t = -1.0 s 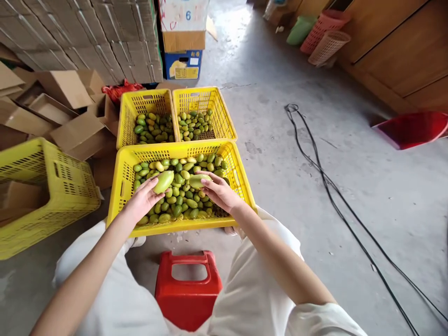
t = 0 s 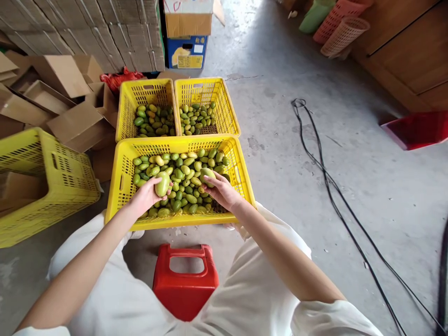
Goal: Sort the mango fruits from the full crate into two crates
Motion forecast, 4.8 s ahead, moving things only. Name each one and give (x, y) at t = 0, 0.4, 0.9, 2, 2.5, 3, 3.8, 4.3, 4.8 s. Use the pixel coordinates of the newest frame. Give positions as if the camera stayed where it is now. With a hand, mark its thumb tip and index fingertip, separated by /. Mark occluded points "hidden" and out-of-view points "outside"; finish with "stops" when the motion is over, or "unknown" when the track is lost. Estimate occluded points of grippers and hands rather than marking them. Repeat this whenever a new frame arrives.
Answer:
large yellow-green mango: (162, 184) (159, 182) (151, 190) (159, 186) (166, 180) (165, 183) (167, 176) (161, 181) (168, 178)
smaller green mango: (208, 175) (207, 180) (212, 178) (207, 179) (203, 178) (198, 177) (195, 175) (203, 173) (198, 175)
left hand: (165, 177)/(168, 178) (162, 185)/(159, 178) (152, 173)/(154, 181) (161, 176)/(160, 179) (166, 171)/(170, 175) (161, 170)/(163, 171) (163, 173)/(162, 171) (162, 164)/(162, 173) (164, 178)/(169, 173)
right hand: (200, 176)/(203, 172) (204, 175)/(204, 173) (209, 169)/(203, 172) (202, 169)/(206, 177) (197, 177)/(198, 167) (196, 172)/(198, 173) (195, 167)/(198, 172) (201, 161)/(202, 171) (199, 166)/(196, 169)

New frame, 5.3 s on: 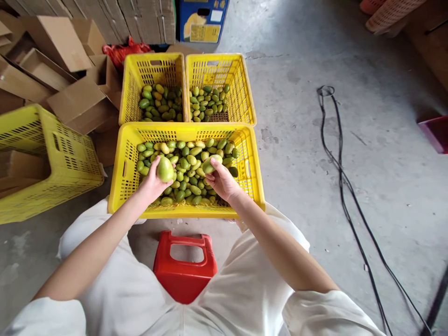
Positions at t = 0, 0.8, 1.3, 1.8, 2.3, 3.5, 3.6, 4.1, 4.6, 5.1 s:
large yellow-green mango: (165, 169) (176, 168) (163, 171) (169, 173) (167, 174) (173, 173) (174, 172) (170, 174) (176, 173) (172, 177)
smaller green mango: (211, 164) (204, 166) (213, 168) (209, 170) (210, 169) (207, 174) (204, 171) (207, 174) (203, 170) (207, 174)
left hand: (163, 152)/(166, 162) (173, 162)/(171, 163) (157, 149)/(164, 165) (166, 161)/(174, 159) (181, 178)/(176, 169) (171, 166)/(177, 161) (170, 168)/(178, 159) (180, 173)/(176, 167) (178, 169)/(176, 164) (175, 170)/(177, 166)
right hand: (207, 157)/(210, 165) (205, 160)/(204, 161) (213, 151)/(209, 164) (212, 158)/(203, 160) (200, 169)/(202, 161) (203, 164)/(201, 162) (205, 167)/(200, 161) (198, 165)/(202, 166) (206, 167)/(201, 159) (195, 171)/(200, 170)

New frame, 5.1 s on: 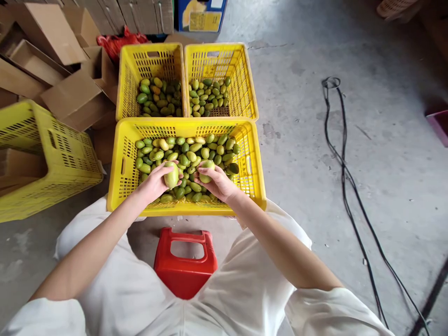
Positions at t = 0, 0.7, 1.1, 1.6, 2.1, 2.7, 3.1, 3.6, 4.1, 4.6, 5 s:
large yellow-green mango: (171, 175) (172, 164) (162, 169) (157, 157) (162, 152) (148, 155) (155, 151) (154, 153) (148, 150) (159, 151) (156, 155)
smaller green mango: (206, 171) (202, 161) (207, 162) (215, 165) (208, 161) (222, 158) (222, 166) (212, 158) (222, 153) (220, 156) (217, 155)
left hand: (174, 167)/(176, 163) (174, 158)/(168, 160) (163, 148)/(161, 160) (159, 141)/(157, 153) (156, 142)/(157, 149) (143, 135)/(151, 144) (152, 143)/(155, 142) (154, 145)/(149, 144) (145, 135)/(152, 142) (158, 146)/(149, 151) (163, 154)/(155, 149)
right hand: (194, 169)/(200, 167) (200, 158)/(204, 157) (199, 162)/(203, 159) (208, 156)/(209, 155) (208, 154)/(207, 151) (222, 140)/(219, 155) (217, 145)/(218, 155) (210, 155)/(213, 149) (221, 143)/(222, 158) (212, 149)/(217, 155) (222, 142)/(206, 151)

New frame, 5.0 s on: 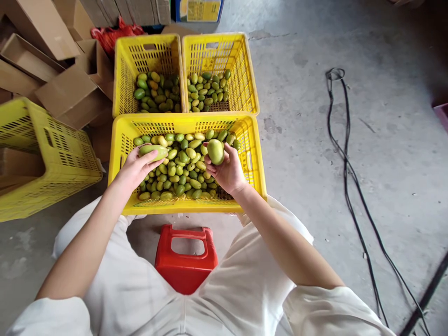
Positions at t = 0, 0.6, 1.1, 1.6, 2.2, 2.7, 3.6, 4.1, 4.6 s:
large yellow-green mango: (153, 152) (153, 154) (159, 158) (156, 153) (153, 152) (155, 152) (152, 152) (143, 154) (153, 148)
smaller green mango: (216, 151) (224, 145) (218, 151) (230, 145) (233, 138) (237, 133) (254, 144) (249, 140) (246, 138)
left hand: (160, 151)/(152, 147) (152, 142)/(157, 149) (162, 147)/(160, 150) (150, 137)/(156, 146) (152, 137)/(159, 145) (150, 145)/(158, 144) (145, 134)/(148, 145) (137, 140)/(152, 145) (151, 136)/(153, 144)
right hand: (220, 138)/(204, 147) (222, 142)/(218, 136) (217, 140)/(219, 144) (235, 125)/(223, 139) (236, 128)/(231, 130) (243, 120)/(231, 124) (260, 126)/(242, 140) (248, 131)/(243, 129) (248, 128)/(242, 130)

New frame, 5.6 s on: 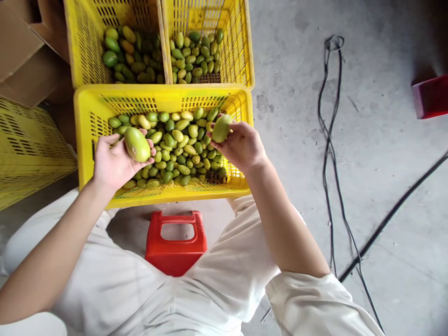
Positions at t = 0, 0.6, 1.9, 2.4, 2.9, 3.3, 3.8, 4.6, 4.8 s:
large yellow-green mango: (137, 145) (141, 149) (123, 134) (110, 119) (98, 126) (120, 129) (102, 131) (116, 135) (126, 132)
smaller green mango: (222, 129) (225, 120) (235, 114) (232, 109) (228, 112) (232, 131) (207, 134) (230, 128) (224, 129)
left hand: (126, 123)/(138, 129) (137, 127)/(140, 131) (111, 117)/(123, 118) (100, 106)/(106, 116) (94, 107)/(105, 111) (117, 117)/(112, 123) (95, 114)/(95, 121) (114, 118)/(117, 126) (129, 124)/(118, 127)
right hand: (228, 109)/(215, 116) (231, 106)/(220, 113) (249, 100)/(230, 100) (235, 106)/(224, 104) (229, 108)/(227, 110) (228, 111)/(219, 118) (200, 133)/(199, 123) (236, 103)/(217, 120) (233, 106)/(213, 120)

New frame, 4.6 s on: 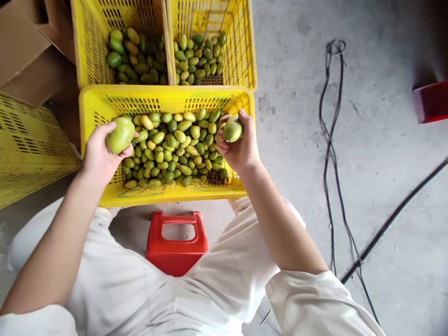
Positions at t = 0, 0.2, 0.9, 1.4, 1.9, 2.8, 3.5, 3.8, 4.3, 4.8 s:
large yellow-green mango: (120, 134) (131, 132) (108, 140) (109, 141) (129, 134) (132, 138) (123, 133) (128, 128) (121, 136) (124, 130)
smaller green mango: (233, 129) (226, 130) (236, 118) (253, 117) (248, 118) (234, 117) (230, 126) (227, 124) (222, 128) (227, 130)
left hand: (119, 118)/(121, 126) (134, 124)/(123, 127) (101, 116)/(110, 127) (97, 121)/(115, 124) (130, 116)/(132, 123) (134, 124)/(129, 125) (112, 121)/(123, 112) (124, 121)/(116, 122) (121, 118)/(124, 122) (116, 116)/(125, 121)
right hand: (239, 105)/(219, 122) (237, 107)/(215, 122) (235, 106)/(223, 114) (250, 105)/(228, 111) (259, 98)/(237, 107) (241, 102)/(222, 111) (246, 100)/(219, 115) (234, 109)/(218, 112) (235, 108)/(213, 114) (239, 101)/(213, 119)

